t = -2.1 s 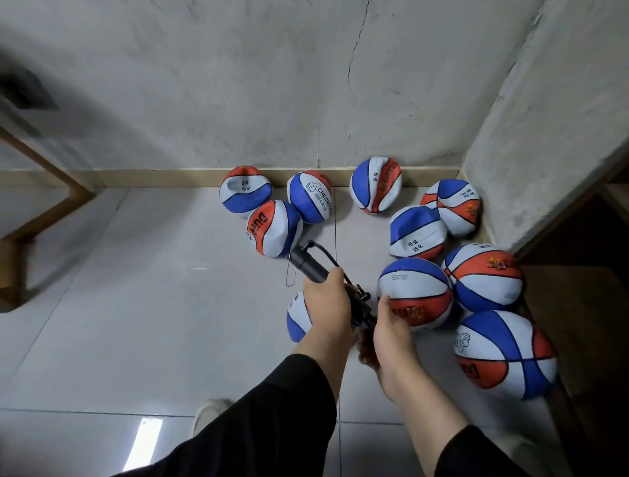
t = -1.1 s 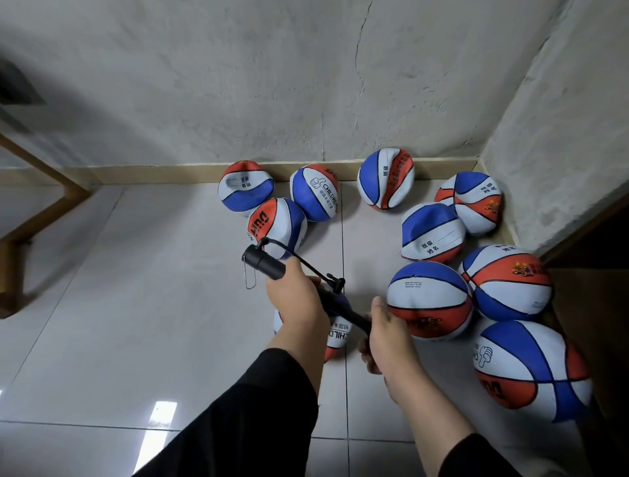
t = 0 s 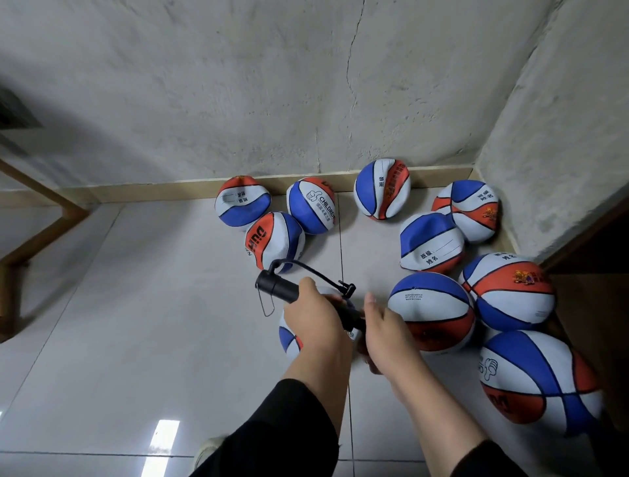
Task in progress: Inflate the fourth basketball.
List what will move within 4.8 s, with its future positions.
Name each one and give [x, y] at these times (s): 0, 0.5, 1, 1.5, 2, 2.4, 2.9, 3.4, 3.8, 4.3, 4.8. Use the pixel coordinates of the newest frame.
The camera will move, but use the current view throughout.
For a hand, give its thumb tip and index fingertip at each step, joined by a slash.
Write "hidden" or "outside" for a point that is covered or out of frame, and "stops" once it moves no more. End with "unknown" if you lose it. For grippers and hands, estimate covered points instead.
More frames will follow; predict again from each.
black hand air pump: [313, 304] [316, 303] [320, 299] [320, 294] [324, 298] [328, 302] [321, 298] [331, 304] [322, 298] [331, 300] [324, 297]
left hand: [314, 288]/[328, 296] [322, 287]/[341, 293] [306, 277]/[314, 283] [312, 273]/[318, 279] [323, 286]/[338, 293] [306, 276]/[312, 280] [325, 282]/[336, 289] [304, 274]/[309, 279] [316, 279]/[326, 284] [316, 274]/[322, 280] [321, 282]/[331, 287]
right hand: [371, 294]/[358, 322] [380, 291]/[365, 312] [396, 297]/[377, 317] [386, 286]/[368, 312] [380, 293]/[364, 320] [408, 308]/[386, 324] [380, 292]/[361, 318] [418, 316]/[394, 330] [387, 295]/[368, 319] [402, 299]/[380, 318] [387, 293]/[368, 319]

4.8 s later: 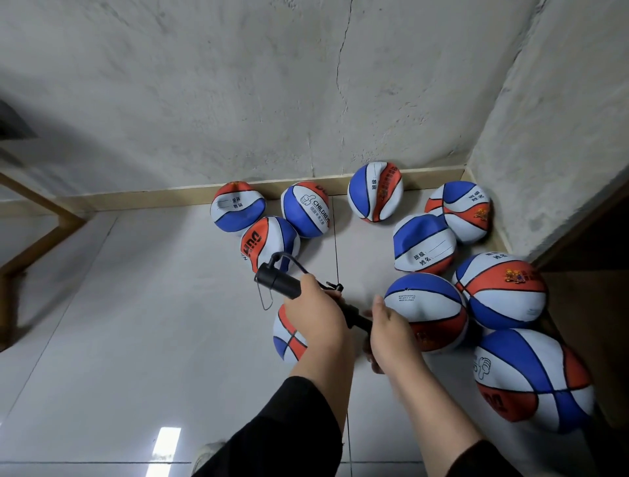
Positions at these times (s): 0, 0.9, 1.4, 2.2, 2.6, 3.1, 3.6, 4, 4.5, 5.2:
left hand: [313, 285]/[324, 290] [323, 280]/[335, 287] [299, 273]/[307, 278] [301, 274]/[307, 280] [305, 277]/[317, 283] [298, 272]/[304, 278] [322, 286]/[336, 292] [298, 273]/[308, 278] [319, 285]/[333, 290] [304, 283]/[323, 293]
right hand: [378, 295]/[361, 321] [381, 297]/[362, 323] [400, 303]/[379, 318] [399, 297]/[379, 312] [381, 289]/[362, 312] [404, 299]/[383, 316] [384, 293]/[368, 323] [414, 299]/[390, 315] [378, 295]/[360, 320] [398, 301]/[378, 317]

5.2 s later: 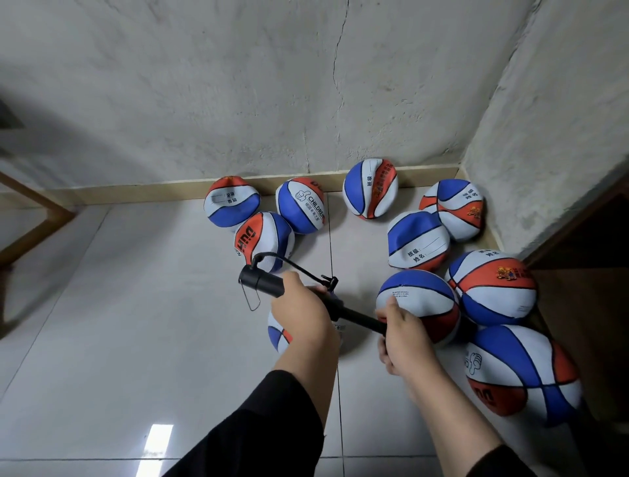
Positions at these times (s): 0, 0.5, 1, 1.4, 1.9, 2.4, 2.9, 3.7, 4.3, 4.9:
black hand air pump: [313, 301] [321, 296] [311, 290] [318, 293] [307, 293] [317, 294] [301, 292] [308, 291] [313, 294] [309, 290]
left hand: [298, 278]/[317, 288] [305, 275]/[320, 284] [305, 271]/[320, 279] [310, 272]/[322, 280] [297, 272]/[316, 280] [290, 269]/[299, 274] [299, 276]/[318, 284] [296, 266]/[312, 273] [289, 269]/[300, 274] [311, 274]/[322, 280]
right hand: [391, 296]/[372, 312] [387, 293]/[366, 315] [378, 290]/[356, 310] [382, 287]/[361, 312] [381, 284]/[363, 306] [397, 295]/[376, 318] [366, 292]/[350, 318] [387, 289]/[368, 310] [398, 295]/[377, 315] [367, 280]/[350, 309]

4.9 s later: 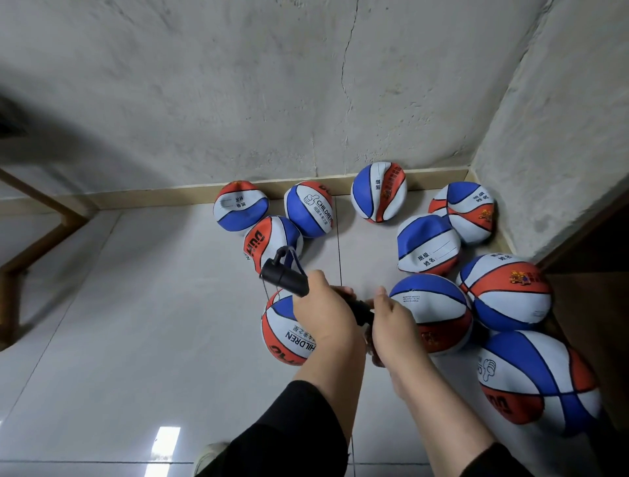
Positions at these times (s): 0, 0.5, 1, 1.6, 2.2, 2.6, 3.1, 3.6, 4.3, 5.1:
left hand: [323, 279]/[334, 285] [285, 272]/[297, 281] [323, 279]/[330, 285] [305, 269]/[317, 277] [295, 264]/[312, 272] [312, 272]/[326, 279] [302, 270]/[315, 275] [318, 274]/[327, 279] [291, 268]/[305, 279] [313, 253]/[320, 272]
right hand: [379, 286]/[362, 314] [412, 303]/[391, 319] [379, 286]/[357, 308] [402, 293]/[380, 310] [409, 297]/[387, 313] [392, 292]/[372, 311] [402, 296]/[380, 313] [390, 297]/[370, 316] [415, 309]/[391, 324] [346, 296]/[343, 302]

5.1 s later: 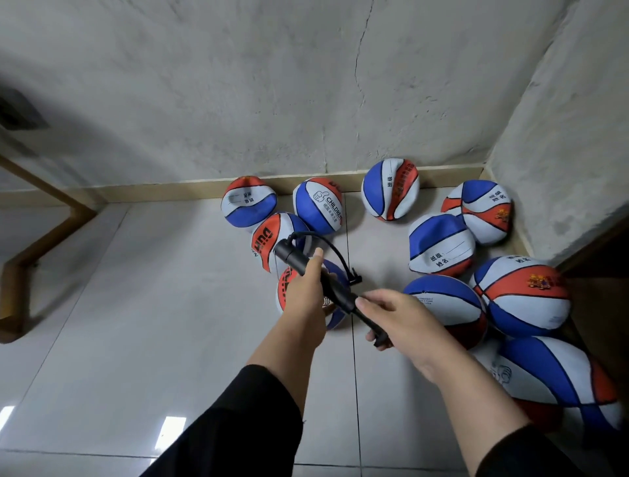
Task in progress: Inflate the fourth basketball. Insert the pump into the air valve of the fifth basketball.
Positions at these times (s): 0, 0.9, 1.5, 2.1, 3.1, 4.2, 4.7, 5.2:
black hand air pump: [332, 289] [384, 268] [351, 282] [333, 297] [372, 351] outside [610, 178] [568, 198]
red, white and blue basketball: [313, 295] [330, 262] [286, 280] [272, 299] [308, 396] [552, 275] [560, 298] [556, 317]
left hand: [324, 252]/[331, 272] [349, 294]/[340, 257] [314, 291]/[287, 264] [312, 325]/[282, 275] [299, 335]/[285, 362] [509, 247]/[473, 237] [531, 288]/[484, 248] [531, 295]/[489, 262]
right hand: [359, 298]/[354, 305] [364, 273]/[371, 282] [334, 288]/[342, 292] [318, 319]/[324, 311] [340, 366]/[348, 357] [579, 231]/[591, 219] [574, 219]/[584, 207] [544, 236]/[557, 223]

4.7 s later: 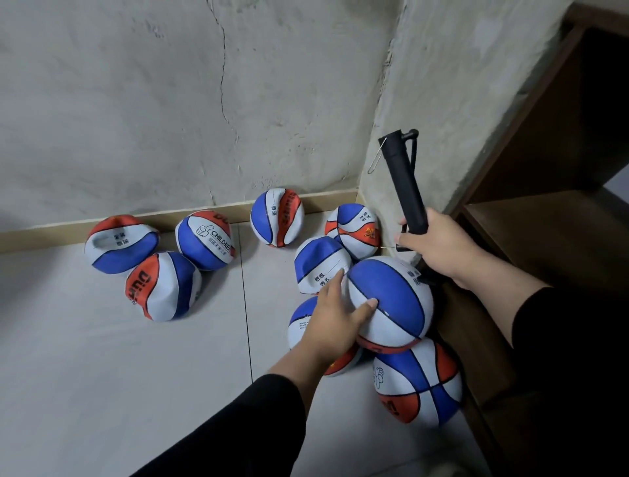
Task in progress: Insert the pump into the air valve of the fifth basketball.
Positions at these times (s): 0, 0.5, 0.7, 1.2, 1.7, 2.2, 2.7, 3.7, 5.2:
black hand air pump: [411, 203] [389, 219] [384, 207] [335, 185] [346, 191] [362, 183] [357, 149] outside hidden
red, white and blue basketball: [387, 304] [390, 319] [389, 318] [384, 309] stops
deflated red, white and blue basketball: [323, 266] [323, 266] [323, 266] [323, 266] [323, 266] [321, 265] [288, 217] [66, 66] [4, 13]
left hand: [374, 298]/[342, 266] [374, 304]/[348, 278] [347, 302]/[333, 285] [286, 267]/[272, 258] [305, 262]/[287, 265] [310, 262]/[304, 270] [270, 220]/[270, 230] outside/[10, 107] outside
right hand: [395, 236]/[401, 225] [379, 252]/[386, 240] [371, 239]/[379, 230] [319, 208]/[327, 203] [330, 210]/[337, 206] [345, 199]/[352, 196] [333, 167]/[341, 164] outside outside

